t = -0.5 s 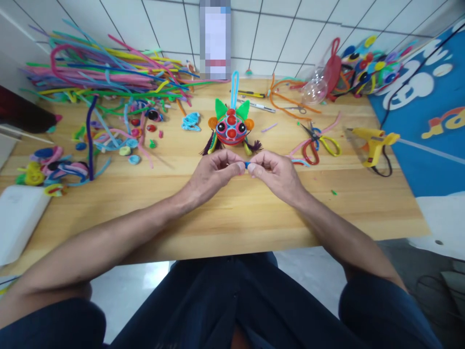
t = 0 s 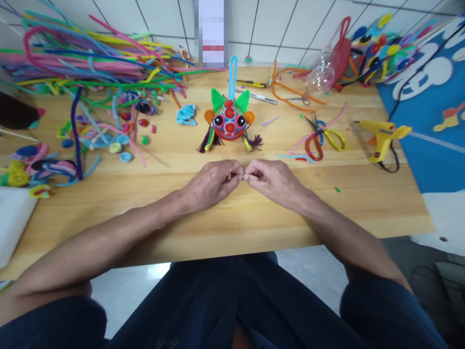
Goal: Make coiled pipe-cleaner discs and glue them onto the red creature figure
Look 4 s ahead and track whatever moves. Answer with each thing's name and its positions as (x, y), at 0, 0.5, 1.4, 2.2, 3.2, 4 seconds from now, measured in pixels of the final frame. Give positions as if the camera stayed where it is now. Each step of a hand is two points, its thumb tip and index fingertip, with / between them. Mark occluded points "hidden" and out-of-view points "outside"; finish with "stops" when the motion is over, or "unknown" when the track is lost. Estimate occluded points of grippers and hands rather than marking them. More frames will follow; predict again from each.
left hand: (240, 178)/(241, 182) (246, 173)/(240, 177) (246, 182)/(240, 186) (245, 170)/(238, 174) (242, 170)/(238, 175) (241, 175)/(236, 179)

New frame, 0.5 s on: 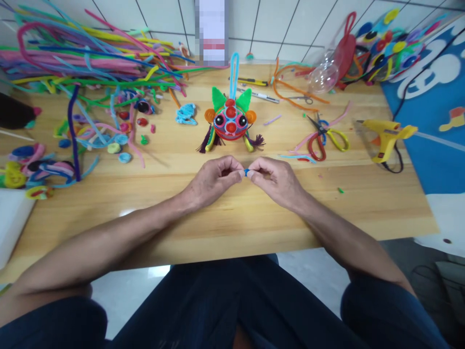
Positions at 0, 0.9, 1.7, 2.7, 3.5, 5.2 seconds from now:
blue pipe-cleaner coil: (246, 173) (247, 179) (247, 172) (245, 168) (241, 171) (266, 204)
left hand: (247, 175)/(242, 178) (247, 183)/(241, 187) (246, 171)/(239, 175) (243, 171)/(239, 176) (242, 176)/(237, 180) (229, 194)/(237, 197)

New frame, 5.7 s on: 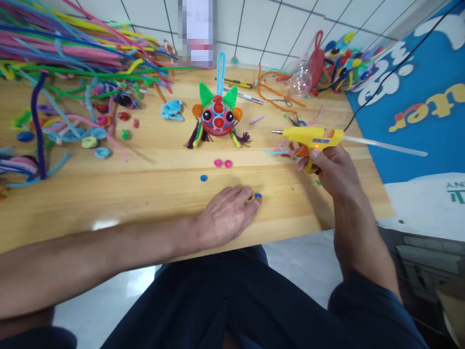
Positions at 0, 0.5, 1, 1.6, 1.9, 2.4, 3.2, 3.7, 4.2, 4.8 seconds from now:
yellow hot glue gun: (312, 142) (310, 143) (299, 154) (295, 155) (295, 156) (296, 155) (299, 154) (297, 154) (297, 154) (302, 155)
blue pipe-cleaner coil: (258, 196) (248, 188) (247, 188) (241, 185) (241, 185) (240, 186) (241, 187) (241, 187) (238, 185) hidden
left hand: (252, 210)/(255, 203) (244, 184)/(247, 188) (245, 215)/(250, 194) (238, 194)/(240, 182) (236, 202)/(243, 192) (237, 189)/(242, 184) (240, 186)/(239, 188) (238, 186)/(238, 190) (232, 181)/(232, 185) (230, 191)/(235, 195)
right hand: (308, 150)/(303, 147) (311, 149)/(298, 159) (284, 170)/(289, 167) (280, 168)/(281, 159) (280, 167)/(281, 160) (281, 167)/(282, 160) (284, 165)/(286, 160) (284, 165)/(285, 160) (283, 165)/(285, 160) (286, 164)/(287, 159)

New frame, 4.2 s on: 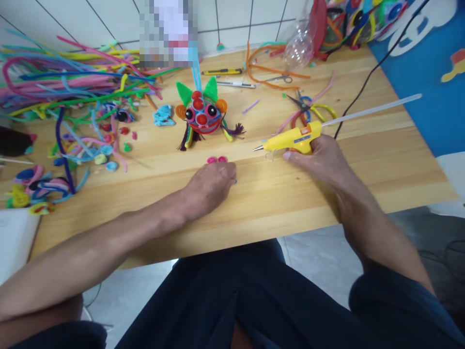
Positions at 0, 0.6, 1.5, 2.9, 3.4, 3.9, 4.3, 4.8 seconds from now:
left hand: (228, 178)/(229, 181) (225, 188)/(233, 191) (235, 190)/(241, 196) (242, 183)/(237, 181) (234, 176)/(232, 178) (234, 182)/(231, 181) (235, 184)/(232, 188) (236, 177)/(233, 184)
right hand: (282, 154)/(285, 147) (285, 152)/(287, 145) (284, 152)/(288, 147) (242, 179)/(244, 181) (239, 176)/(243, 181) (242, 172)/(243, 176) (240, 178)/(243, 183) (240, 175)/(242, 179)

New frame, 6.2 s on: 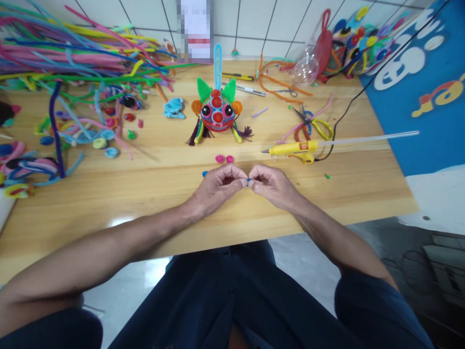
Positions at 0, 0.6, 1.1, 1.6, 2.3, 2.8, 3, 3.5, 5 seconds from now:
yellow hot glue gun: (296, 149) (296, 149) (296, 149) (300, 149) (287, 147) (277, 145) (271, 147) (272, 150) (270, 151)
blue pipe-cleaner coil: (249, 179) (240, 185) stops
left hand: (254, 183)/(245, 183) (234, 168)/(233, 175) (233, 210)/(240, 195) (237, 212)/(243, 191) (238, 213)/(245, 192) (237, 212)/(239, 186) (238, 214)/(240, 187) (236, 204)/(234, 180) (237, 209)/(237, 184)
right hand: (250, 185)/(254, 187) (245, 188)/(242, 192) (287, 176)/(288, 181) (300, 159)/(314, 146) unknown

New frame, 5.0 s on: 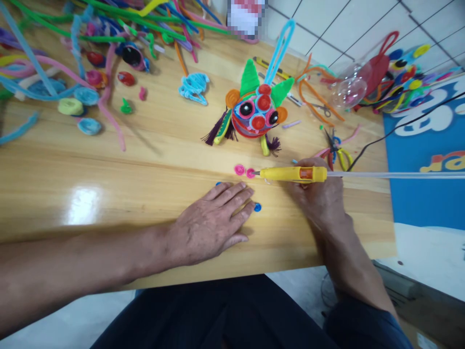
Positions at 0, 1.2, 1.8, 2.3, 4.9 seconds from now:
yellow hot glue gun: (297, 174) (297, 175) (296, 175) (298, 175) (385, 173)
left hand: (248, 235)/(252, 204) (249, 234)/(251, 205) (247, 235)/(251, 205) (248, 233)/(252, 205) (244, 199)/(246, 188)
right hand: (289, 177)/(293, 167) (290, 177)/(290, 170) (291, 178)/(289, 170) (291, 177)/(292, 170) (369, 183)/(386, 186)

